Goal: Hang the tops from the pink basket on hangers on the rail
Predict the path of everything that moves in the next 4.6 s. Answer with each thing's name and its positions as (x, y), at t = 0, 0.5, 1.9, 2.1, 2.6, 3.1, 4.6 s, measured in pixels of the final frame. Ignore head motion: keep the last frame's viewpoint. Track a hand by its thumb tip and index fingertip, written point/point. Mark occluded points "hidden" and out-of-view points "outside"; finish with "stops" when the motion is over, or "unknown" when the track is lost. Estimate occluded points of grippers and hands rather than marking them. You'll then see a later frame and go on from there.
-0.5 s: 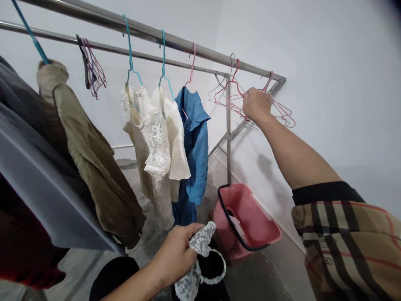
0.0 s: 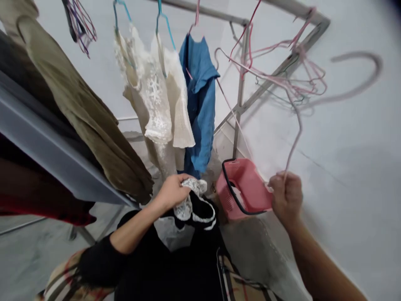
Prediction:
black top with white lace collar: (194, 209) (199, 201) (208, 204) (196, 203) (190, 211) (191, 213) (194, 208)
pale pink wire hanger: (263, 117) (240, 227) (221, 187) (222, 186) (190, 183) (189, 195) (185, 183)
left hand: (191, 187)/(198, 184) (199, 182)/(198, 180) (184, 191)/(198, 177) (177, 191)/(191, 177) (144, 194)/(151, 183) (133, 206)/(144, 203) (149, 196)/(152, 191)
right hand: (276, 179)/(275, 175) (257, 232)/(245, 233) (238, 196)/(239, 190) (218, 204)/(221, 203) (231, 195)/(230, 191) (241, 188)/(237, 182) (247, 180)/(239, 178)

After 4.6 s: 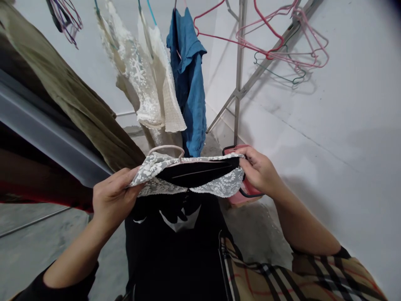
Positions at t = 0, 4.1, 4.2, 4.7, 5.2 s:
black top with white lace collar: (188, 186) (242, 89) stops
white top with blue trim: hidden (250, 158) (258, 146) (190, 191) (166, 190)
left hand: (145, 176)/(148, 172) (207, 175)/(205, 175) (211, 177)/(210, 173) (189, 164)/(190, 157) unknown
right hand: (239, 158)/(232, 157) (262, 146)/(260, 147) (269, 139)/(269, 136) (215, 172)/(207, 165) (184, 186)/(186, 164)

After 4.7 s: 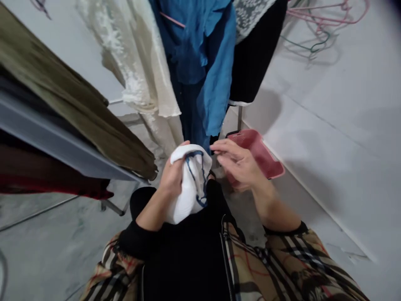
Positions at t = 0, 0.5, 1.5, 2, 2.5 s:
white top with blue trim: (190, 180) (166, 178) (201, 168) (217, 163) (188, 167)
right hand: (216, 160)/(207, 152) (183, 175)/(186, 151) unknown

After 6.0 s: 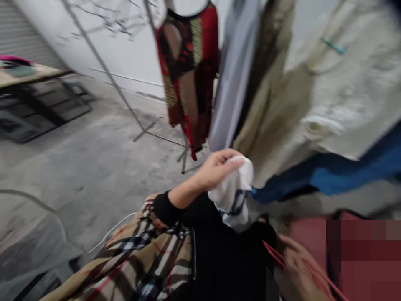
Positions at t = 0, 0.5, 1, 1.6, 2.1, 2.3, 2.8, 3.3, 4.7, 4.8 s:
white top with blue trim: (234, 192) (241, 184) (214, 194) (215, 196) (216, 194) (216, 194) (210, 190) (225, 197) (247, 201) (251, 201)
coral red hanger: hidden outside (255, 240) (246, 221) (239, 207) (242, 206) (229, 198) (236, 187) (241, 190) (243, 186)
left hand: (248, 162)/(245, 165) (241, 154)/(233, 155) (201, 172)/(197, 177) (202, 185)/(200, 183) (204, 181)/(204, 182) (203, 181)/(203, 181) (216, 198)/(218, 197) (214, 186)/(217, 182) (217, 186)/(218, 182) (220, 184)/(221, 181)

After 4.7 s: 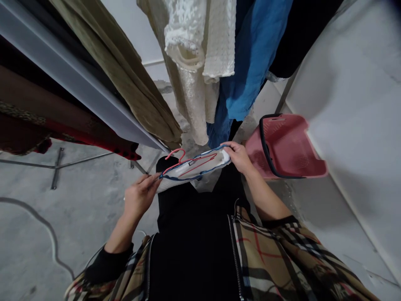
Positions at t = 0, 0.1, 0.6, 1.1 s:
white top with blue trim: (195, 170) (196, 168) (209, 163) (335, 168)
coral red hanger: (185, 165) (182, 162) (197, 145) (369, 104)
left hand: (159, 180)/(160, 174) (159, 177)/(160, 172) (164, 154)/(166, 147) (180, 143)/(181, 137)
right hand: (223, 151)/(219, 149) (223, 160)/(219, 158) (260, 153)/(255, 153) outside

